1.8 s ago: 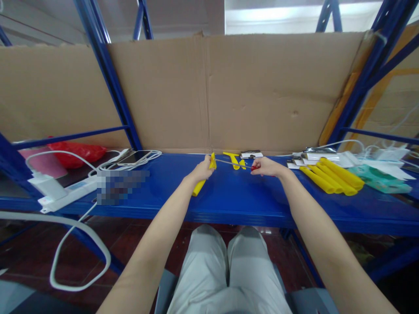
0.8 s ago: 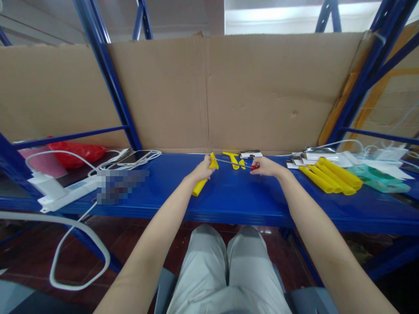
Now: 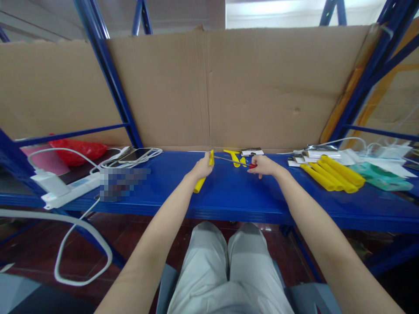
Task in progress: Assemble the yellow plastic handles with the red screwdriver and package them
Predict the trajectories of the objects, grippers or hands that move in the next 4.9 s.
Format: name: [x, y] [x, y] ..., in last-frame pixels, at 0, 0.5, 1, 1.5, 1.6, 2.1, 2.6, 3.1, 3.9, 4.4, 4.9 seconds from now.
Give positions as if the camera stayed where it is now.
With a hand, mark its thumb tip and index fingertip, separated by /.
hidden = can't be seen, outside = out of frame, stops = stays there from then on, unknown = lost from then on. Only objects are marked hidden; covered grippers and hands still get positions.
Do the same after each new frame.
right hand: [248, 172]/[253, 168] [249, 171]/[250, 169] [251, 168]/[252, 168] [251, 168]/[252, 169] [251, 167]/[252, 167] [252, 168]/[252, 169] [251, 168]/[251, 168] [252, 168]/[252, 168] [252, 167]/[252, 167] [253, 168]/[252, 167] [256, 168]/[256, 169]

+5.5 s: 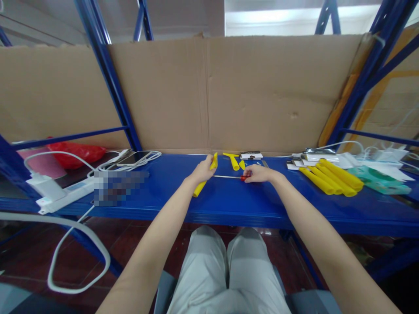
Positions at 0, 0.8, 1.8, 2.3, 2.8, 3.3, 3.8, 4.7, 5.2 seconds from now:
yellow plastic scraper handle: [206, 176] [214, 177] [209, 175] [209, 175] [208, 175] [208, 176] [228, 174] [229, 162] [205, 164]
left hand: [215, 169]/[215, 160] [222, 172]/[226, 165] [219, 169]/[219, 161] [218, 169]/[218, 160] [218, 170]/[219, 160] [219, 170]/[218, 161] [238, 164]/[237, 158] [236, 155]/[236, 151] [212, 157]/[212, 145]
right hand: [246, 180]/[243, 179] [229, 163]/[228, 163] [233, 163]/[232, 164] [265, 164]/[262, 165] [265, 166]/[263, 167] [263, 167]/[261, 168] [262, 162]/[261, 163] [261, 168]/[254, 172] [253, 166]/[250, 172]

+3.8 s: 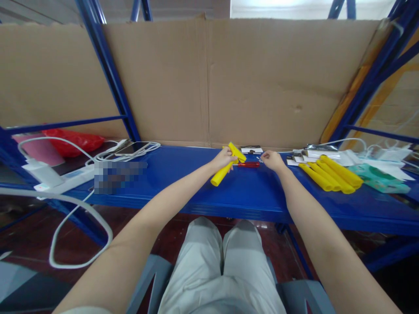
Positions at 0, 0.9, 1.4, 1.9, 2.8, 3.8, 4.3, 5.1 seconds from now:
yellow plastic scraper handle: [226, 167] [228, 155] [203, 157] [208, 159] stops
metal scraper blade: hidden hidden hidden hidden [238, 157] [266, 160] stops
left hand: [236, 157]/[236, 152] [235, 148]/[235, 145] [211, 150]/[211, 137] [217, 158]/[228, 152] [221, 159]/[232, 156] [221, 156]/[231, 151] stops
right hand: [262, 157]/[260, 158] [260, 162]/[253, 166] [252, 160]/[249, 166] [247, 160]/[245, 161] [233, 158]/[234, 163] [267, 159]/[272, 160] unknown

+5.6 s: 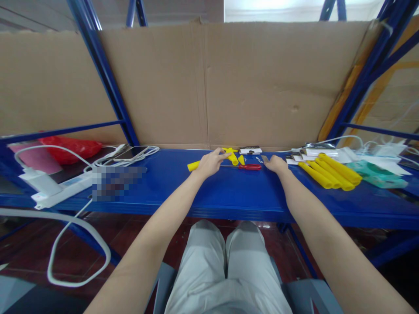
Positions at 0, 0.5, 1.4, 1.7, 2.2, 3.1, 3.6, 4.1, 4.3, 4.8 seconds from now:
small yellow clamp plate: hidden hidden [238, 161] [239, 161] [240, 164] [240, 162] [245, 152] [242, 159] stops
left hand: [221, 159]/[231, 154] [222, 161]/[232, 155] [224, 163]/[235, 159] [222, 164]/[237, 158] [226, 165]/[242, 158] [227, 166]/[240, 158] [219, 161]/[230, 152] stops
right hand: [264, 162]/[270, 160] [263, 161]/[268, 161] [264, 155]/[269, 155] [248, 155]/[245, 148] [243, 160]/[234, 159] [246, 159]/[241, 160] [249, 157]/[247, 155] [245, 158]/[243, 157] [244, 159]/[245, 157] [239, 161]/[243, 159]

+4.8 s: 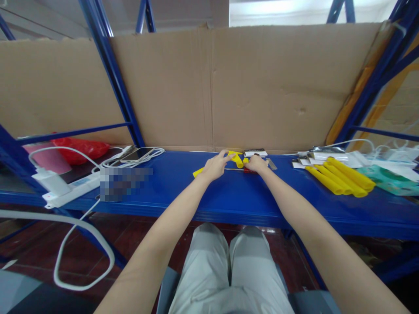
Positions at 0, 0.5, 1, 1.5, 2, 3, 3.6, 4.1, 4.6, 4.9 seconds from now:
yellow plastic scraper handle: [213, 166] [214, 166] [214, 167] [218, 167] [240, 153] [233, 159] stops
yellow plastic scraper handle: hidden hidden hidden hidden hidden hidden hidden hidden [347, 164] [332, 129]
black and white card sleeve: hidden hidden hidden hidden hidden hidden hidden hidden [329, 151] [326, 111]
left hand: [223, 163]/[235, 154] [224, 163]/[235, 156] [224, 164]/[236, 156] [225, 164]/[236, 155] [227, 164]/[234, 149] [235, 159]/[233, 157] [217, 150]/[218, 145] [206, 154]/[208, 151] [207, 155]/[208, 152] [209, 151]/[210, 149]

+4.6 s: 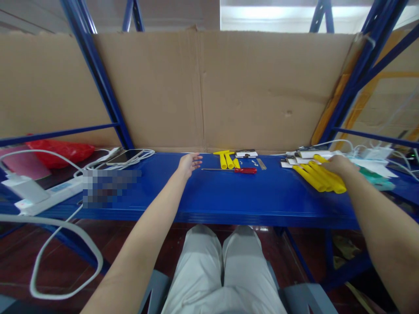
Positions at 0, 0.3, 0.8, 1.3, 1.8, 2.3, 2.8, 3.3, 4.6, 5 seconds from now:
yellow plastic scraper handle: [329, 163] [314, 131] [232, 154] [230, 156] [231, 157] [230, 160] [218, 156] [200, 158] [210, 164] [211, 164]
black and white card sleeve: [313, 151] [309, 114] [228, 143] [226, 146] [225, 145] [222, 146] [222, 152] [221, 157] [245, 154] [244, 154]
left hand: [198, 156]/[199, 153] [200, 153]/[201, 151] [224, 150]/[225, 153] [213, 152]/[213, 151] [226, 149]/[225, 151] [214, 145]/[218, 148] [203, 143]/[215, 146] [206, 149]/[203, 146] [212, 156]/[210, 152] [213, 156]/[212, 152]
right hand: [319, 161]/[320, 160] [308, 135]/[311, 130] [230, 156]/[230, 153] [229, 160]/[229, 157] [230, 159]/[231, 150] [230, 150]/[231, 150] [230, 148]/[231, 154] [229, 147]/[234, 156] [249, 147]/[251, 147] [250, 154]/[250, 151]

